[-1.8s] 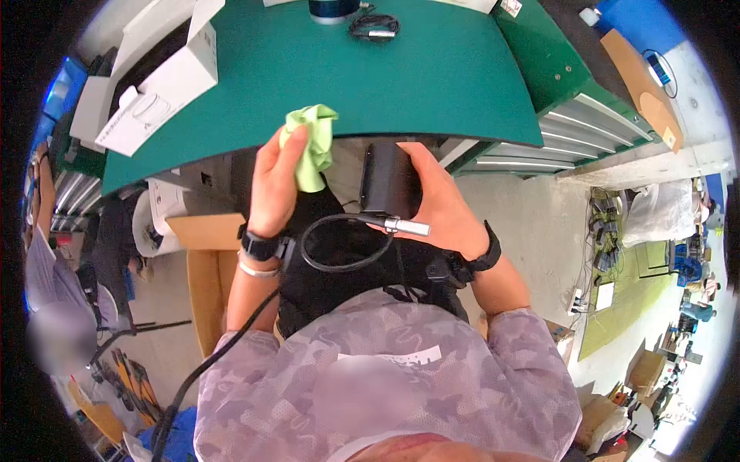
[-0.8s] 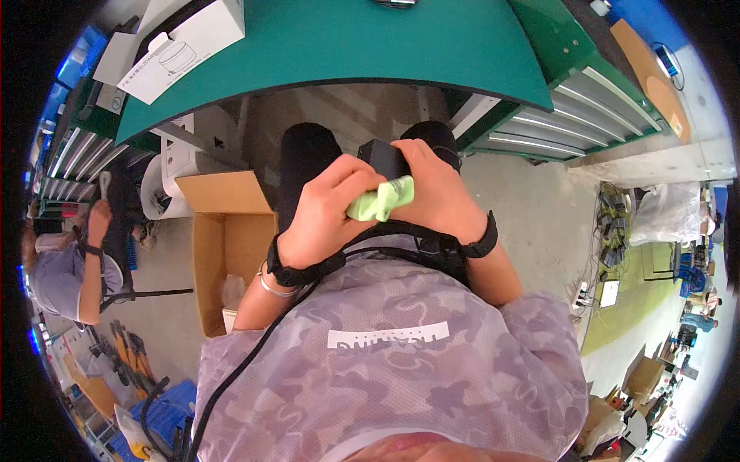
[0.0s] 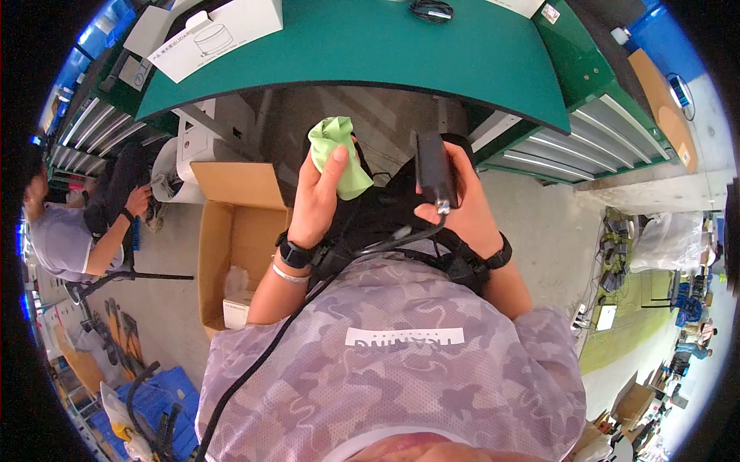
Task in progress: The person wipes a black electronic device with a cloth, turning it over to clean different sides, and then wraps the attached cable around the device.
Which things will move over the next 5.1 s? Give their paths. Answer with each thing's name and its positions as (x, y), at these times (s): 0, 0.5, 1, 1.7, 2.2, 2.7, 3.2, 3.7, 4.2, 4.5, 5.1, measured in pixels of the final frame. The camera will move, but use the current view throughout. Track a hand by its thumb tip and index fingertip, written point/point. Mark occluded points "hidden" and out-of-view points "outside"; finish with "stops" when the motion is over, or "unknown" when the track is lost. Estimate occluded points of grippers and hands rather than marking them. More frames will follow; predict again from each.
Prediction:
black box-shaped device with attached cable: (435, 169) (445, 156) (439, 163) (433, 165) (409, 176) (405, 178) (402, 202) (397, 182) (393, 185) (390, 208) (392, 189)
light green cloth: (338, 155) (379, 178) (381, 190) (348, 141) (367, 155) (391, 144) (434, 175) (377, 140) (388, 150) (405, 173) (386, 172)
left hand: (340, 149)/(350, 138) (391, 183)/(399, 167) (392, 180)/(409, 181) (338, 136)/(354, 127) (379, 157)/(382, 145) (392, 154)/(394, 138) (417, 181)/(443, 161) (382, 149)/(376, 139) (385, 154)/(387, 129) (397, 189)/(412, 170) (379, 168)/(393, 151)
right hand: (412, 213)/(430, 149) (449, 159)/(430, 147) (464, 166)/(411, 159) (464, 169)/(404, 162) (422, 174)/(383, 177) (403, 182)/(384, 183) (404, 187)/(383, 189) (395, 183)/(381, 199) (388, 191)/(377, 208) (387, 193)/(376, 206) (385, 193)/(374, 201)

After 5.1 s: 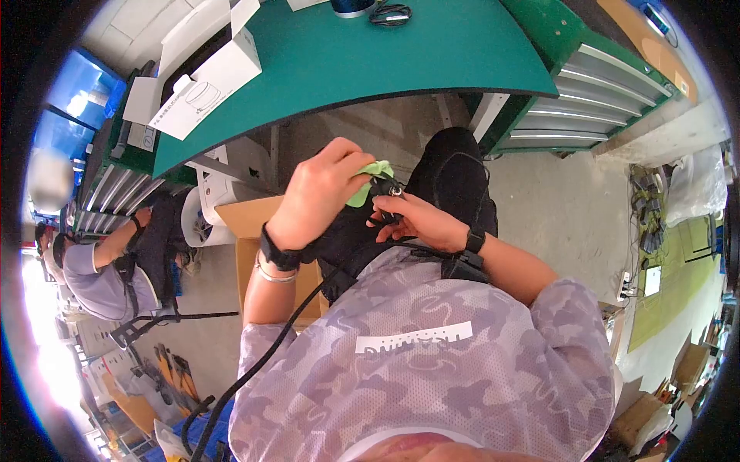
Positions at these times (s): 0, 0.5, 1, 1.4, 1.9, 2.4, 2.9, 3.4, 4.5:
black box-shaped device with attached cable: (386, 194) (389, 187) (408, 174) (399, 175) (403, 172) (408, 166) (396, 174) stops
left hand: (363, 177)/(371, 159) (355, 176)/(357, 157) (374, 183)/(369, 175) (364, 173)/(363, 168) (372, 182)/(369, 174) (385, 191)/(378, 177) (368, 183)/(360, 169) (375, 187)/(370, 171) (371, 184)/(367, 179)
right hand: (378, 199)/(374, 209) (383, 194)/(377, 202) (404, 172)/(382, 182) (399, 175)/(379, 189) (408, 168)/(385, 181) (415, 159)/(389, 173) (401, 174)/(381, 186) (408, 167)/(387, 180) (402, 175)/(384, 187)

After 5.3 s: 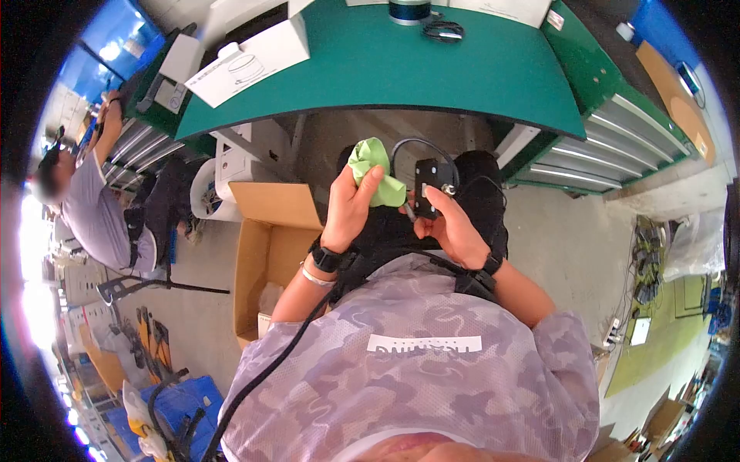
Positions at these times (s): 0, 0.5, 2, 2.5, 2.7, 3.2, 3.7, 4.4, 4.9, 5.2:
black box-shaped device with attached cable: (432, 186) (413, 201) (432, 11) (422, 3) outside outside (426, 0) (449, 16) stops
light green cloth: (376, 172) (375, 153) (405, 21) (403, 14) (394, 12) (371, 5) (405, 14) stops
left hand: (380, 172)/(382, 164) (384, 169)/(376, 160) outside/(430, 10) outside outside outside outside (402, 4)/(420, 7) outside/(411, 1) (408, 1)/(415, 1)
right hand: (430, 189)/(413, 198) (415, 202)/(405, 210) (458, 19)/outside (442, 5)/(420, 22) (411, 42)/(397, 60) (474, 23)/(468, 28) (453, 7)/(450, 14) (473, 13)/(461, 28) (469, 13)/(456, 28) (470, 12)/(457, 24)

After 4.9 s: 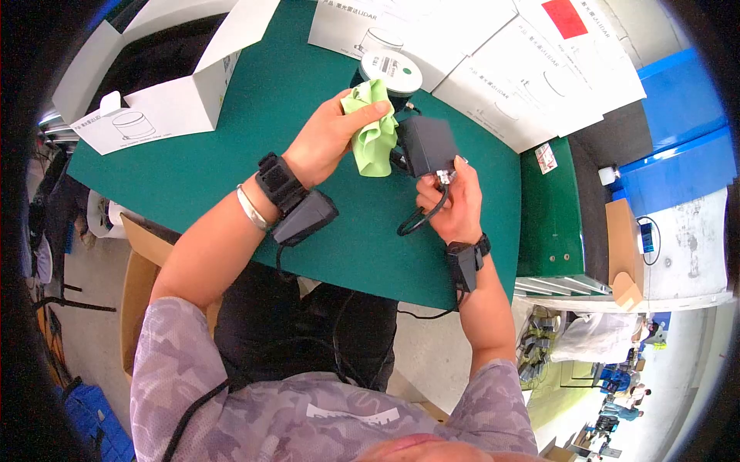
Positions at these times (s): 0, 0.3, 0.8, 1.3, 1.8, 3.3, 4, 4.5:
black box-shaped device with attached cable: (428, 147) (431, 141) (428, 145) (428, 148) (426, 148) (419, 160) (417, 164) (414, 179)
light green cloth: (371, 127) (379, 133) (376, 148) (377, 172) (369, 143) (373, 152) (379, 162) (376, 177)
left hand: (384, 101)/(391, 101) (386, 110)/(396, 107) (390, 121)/(401, 129) (400, 155)/(405, 161) (371, 107)/(387, 119) (380, 101)/(402, 123) (396, 125)/(392, 128) (406, 140)/(398, 153)
right hand: (461, 156)/(430, 170) (463, 154)/(435, 163) (457, 158)/(429, 166) (455, 159)/(432, 167) (455, 160)/(434, 167) (454, 167)/(430, 173) (446, 168)/(426, 174) (439, 170)/(417, 173)

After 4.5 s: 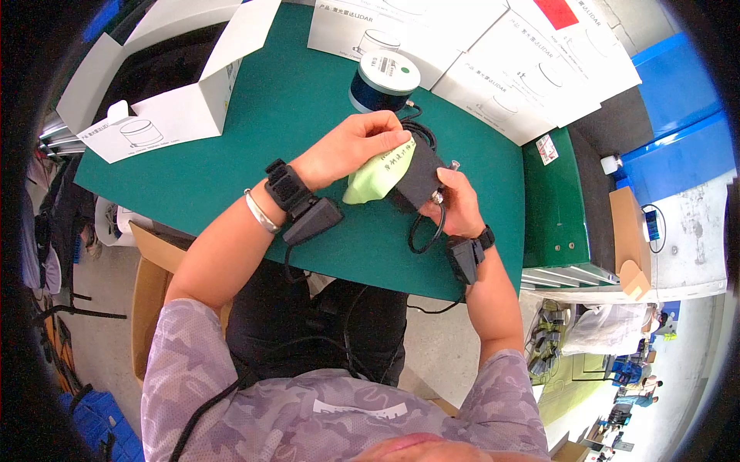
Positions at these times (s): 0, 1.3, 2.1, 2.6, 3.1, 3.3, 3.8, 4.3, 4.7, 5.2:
black box-shaped device with attached cable: (416, 173) (397, 136) (408, 153) (401, 166) (400, 177) (402, 169) (404, 166) (404, 163) (407, 166) (418, 148)
light green cloth: (379, 172) (371, 153) (374, 187) (361, 162) (394, 158) (384, 176) (384, 177) (380, 174) (381, 176) (385, 166)
left hand: (407, 135)/(400, 149) (377, 95)/(396, 109) (407, 137)/(416, 122) (380, 100)/(397, 102) (380, 96)/(418, 100) (400, 129)/(408, 101) (411, 172)/(408, 129) (409, 141)/(398, 130) (410, 139)/(399, 129) (407, 147)/(385, 132)
right hand: (440, 164)/(420, 168) (459, 146)/(427, 143) (451, 163)/(452, 171) (443, 172)/(447, 177) (438, 172)/(441, 176) (439, 173)/(442, 177) (436, 173)/(441, 177) (426, 174)/(433, 180) (426, 175)/(439, 184) (443, 161)/(451, 172)

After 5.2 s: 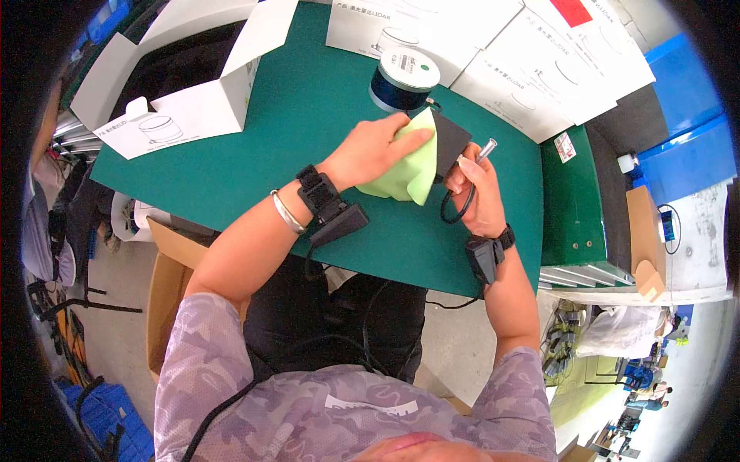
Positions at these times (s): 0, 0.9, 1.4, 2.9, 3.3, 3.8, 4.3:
black box-shaped device with attached cable: (439, 144) (423, 160) (414, 169) (414, 167) (413, 167) (415, 168) (418, 163)
left hand: (429, 143)/(406, 128) (440, 152)/(428, 131) (434, 142)/(417, 140) (434, 142)/(421, 145) unknown
right hand: (465, 158)/(472, 169) (448, 169)/(457, 177) (434, 183)/(450, 186) (433, 181)/(450, 184) (433, 182)/(449, 186) (436, 179)/(452, 185) (446, 174)/(454, 181)

